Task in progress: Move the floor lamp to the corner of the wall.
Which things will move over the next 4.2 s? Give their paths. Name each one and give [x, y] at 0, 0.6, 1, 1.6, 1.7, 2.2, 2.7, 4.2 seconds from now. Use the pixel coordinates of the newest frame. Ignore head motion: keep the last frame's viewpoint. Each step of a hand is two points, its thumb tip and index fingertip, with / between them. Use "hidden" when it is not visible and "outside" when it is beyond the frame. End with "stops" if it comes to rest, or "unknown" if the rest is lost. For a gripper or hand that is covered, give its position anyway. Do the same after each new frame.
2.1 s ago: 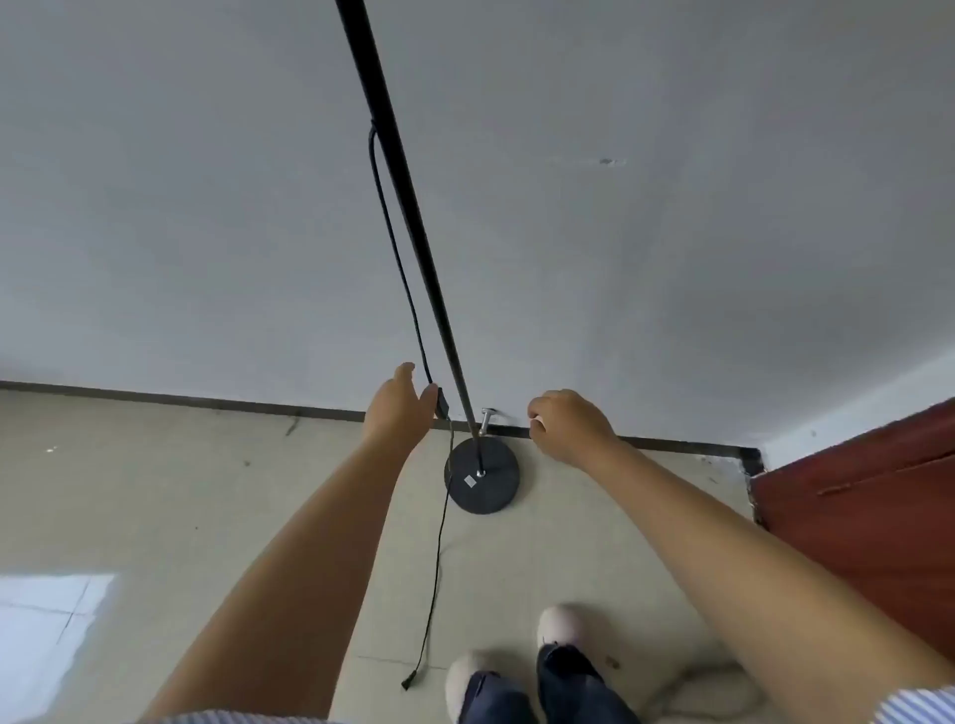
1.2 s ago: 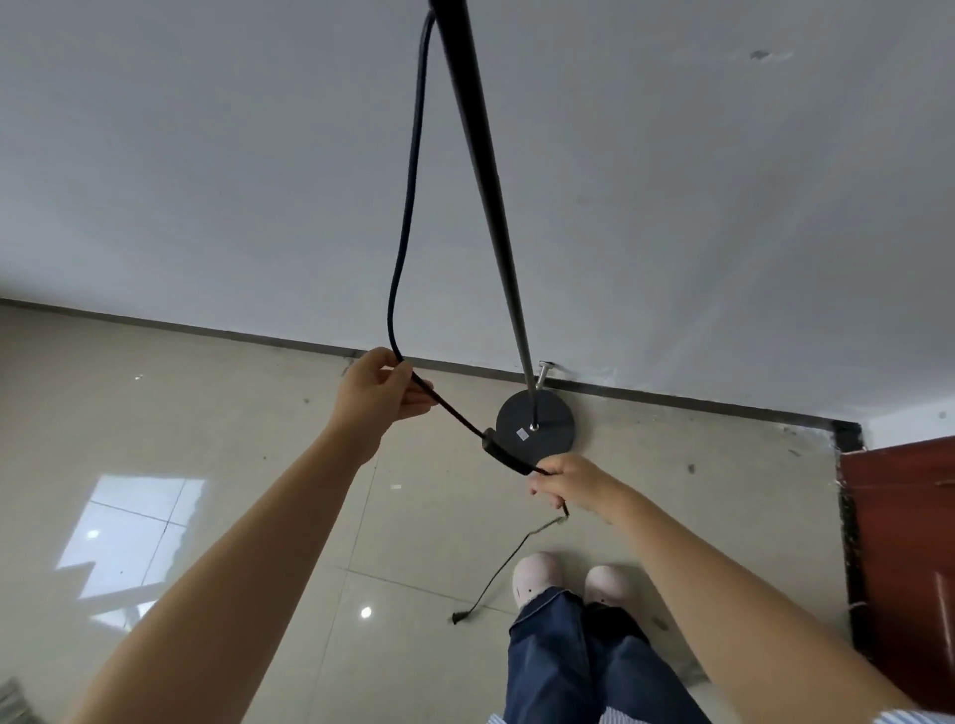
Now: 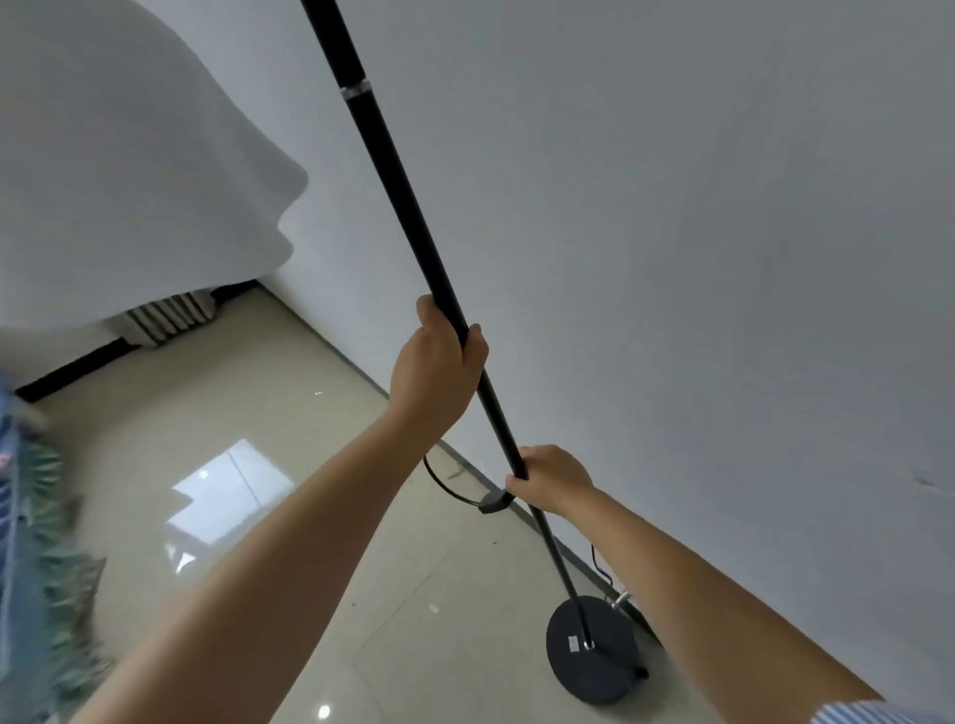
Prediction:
black floor lamp with white shade: [480, 381] [229, 345] [115, 285] [71, 217] [72, 213] [86, 181] [106, 167] [134, 164]
black power cord with inline switch: [497, 502] [270, 475] [147, 389] [93, 274] [89, 265] [89, 218] [95, 194] [124, 171]
left hand: [467, 320]/[443, 315] [123, 301]/[118, 296] outside outside outside [3, 121]/outside [31, 113]/[25, 114] [70, 100]/[58, 97]
right hand: [512, 480]/[521, 486] [279, 434]/[281, 433] [151, 356]/[148, 351] [88, 250]/[89, 246] [84, 241]/[85, 237] [85, 199]/[87, 196] [92, 179]/[93, 178] [117, 158]/[125, 158]

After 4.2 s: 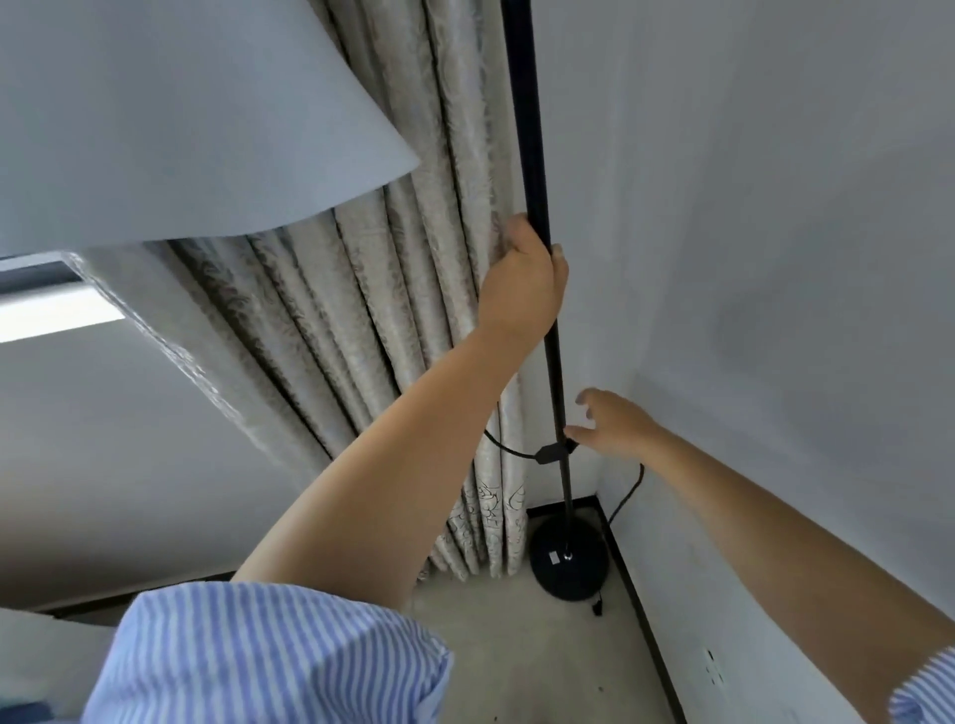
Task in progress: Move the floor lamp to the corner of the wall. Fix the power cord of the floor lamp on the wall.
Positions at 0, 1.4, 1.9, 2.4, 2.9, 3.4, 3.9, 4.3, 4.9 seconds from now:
black floor lamp with white shade: [551, 336] [592, 392] stops
black power cord with inline switch: [555, 451] outside outside [714, 683] [695, 580] [694, 563] [687, 567] [696, 561] [708, 586]
left hand: [547, 244]/[508, 216] outside outside [680, 620]/[656, 615] [673, 560]/[676, 564] [678, 534]/[684, 534] [640, 530]/[645, 545] [664, 529]/[653, 539] [677, 541]/[681, 547]
right hand: [564, 428]/[574, 403] outside outside outside [715, 594]/[721, 598] [703, 586]/[706, 593] [700, 589]/[700, 589] [723, 584]/[721, 579] [729, 625]/[730, 623]

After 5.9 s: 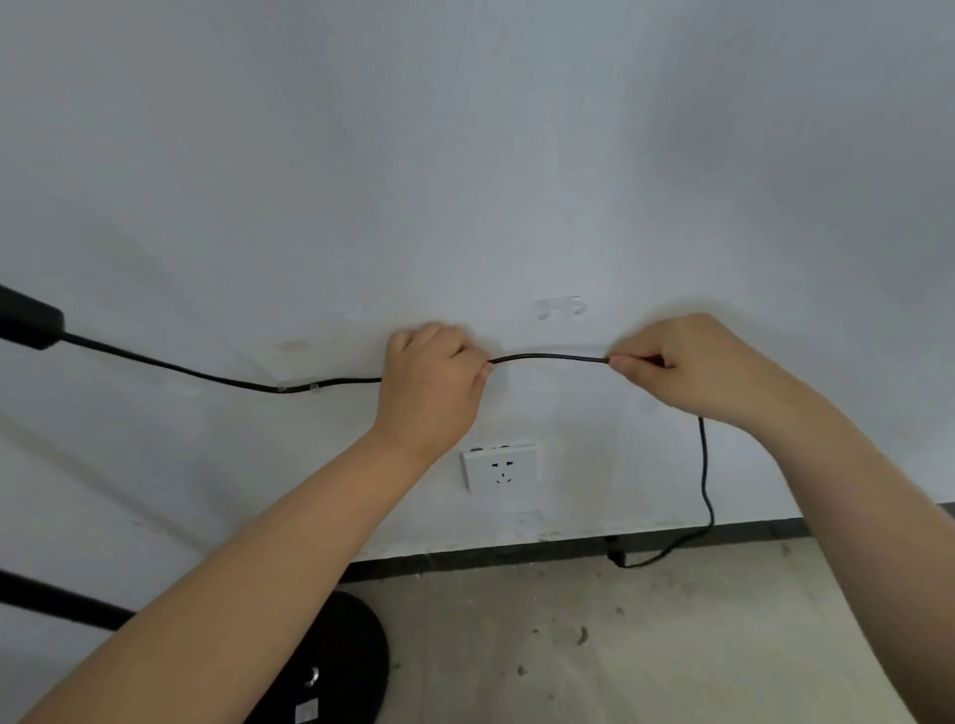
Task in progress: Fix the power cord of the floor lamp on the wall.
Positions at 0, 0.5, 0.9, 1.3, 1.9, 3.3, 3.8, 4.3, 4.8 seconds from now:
black power cord with inline switch: [537, 355] [560, 340] [559, 304] [580, 298] [649, 346] [596, 355] [570, 320] [643, 421] [627, 447]
left hand: [474, 369]/[470, 372] [501, 372]/[499, 362] [502, 375]/[517, 333] [496, 360]/[522, 331] [570, 335]/[587, 340] [639, 390]/[642, 400] [531, 448]/[539, 441] [510, 540]/[520, 523] [496, 563]/[503, 557]
right hand: [613, 352]/[630, 376] [608, 321]/[634, 363] [602, 268]/[601, 288] [630, 280]/[624, 291] [717, 401]/[711, 397] [662, 449]/[647, 458] [618, 472]/[609, 466] [565, 490]/[557, 501] [542, 531]/[538, 540]

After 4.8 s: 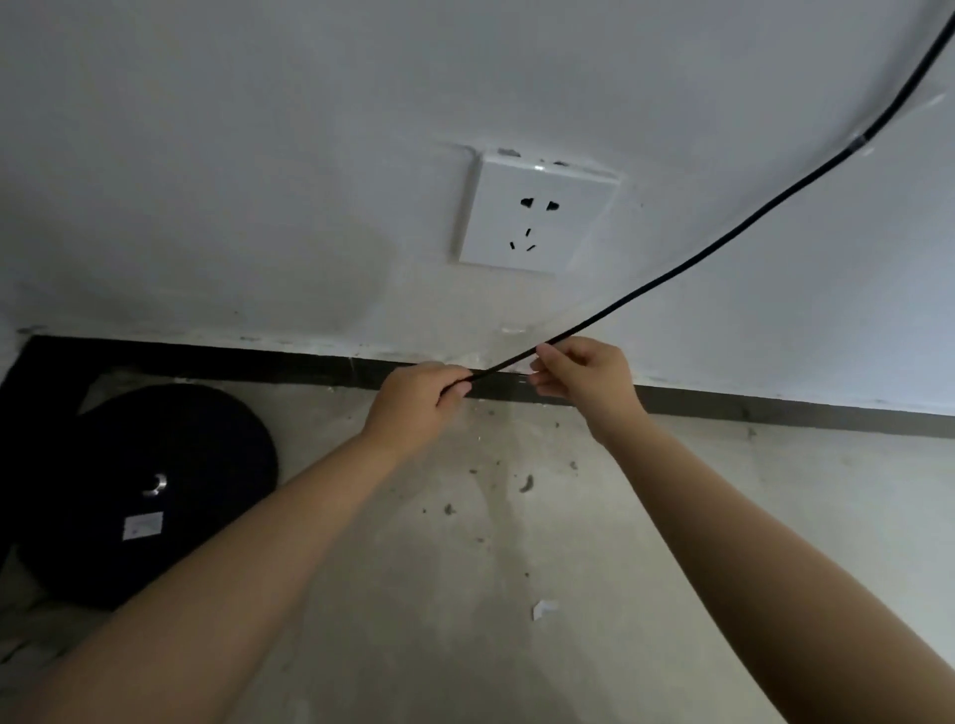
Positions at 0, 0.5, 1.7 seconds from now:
black power cord with inline switch: [716, 246] [696, 251] [719, 242]
left hand: [460, 380]/[470, 376] [471, 340]/[470, 347] [472, 346]/[472, 344]
right hand: [539, 349]/[529, 359] [542, 314]/[537, 341] [544, 322]/[542, 339]

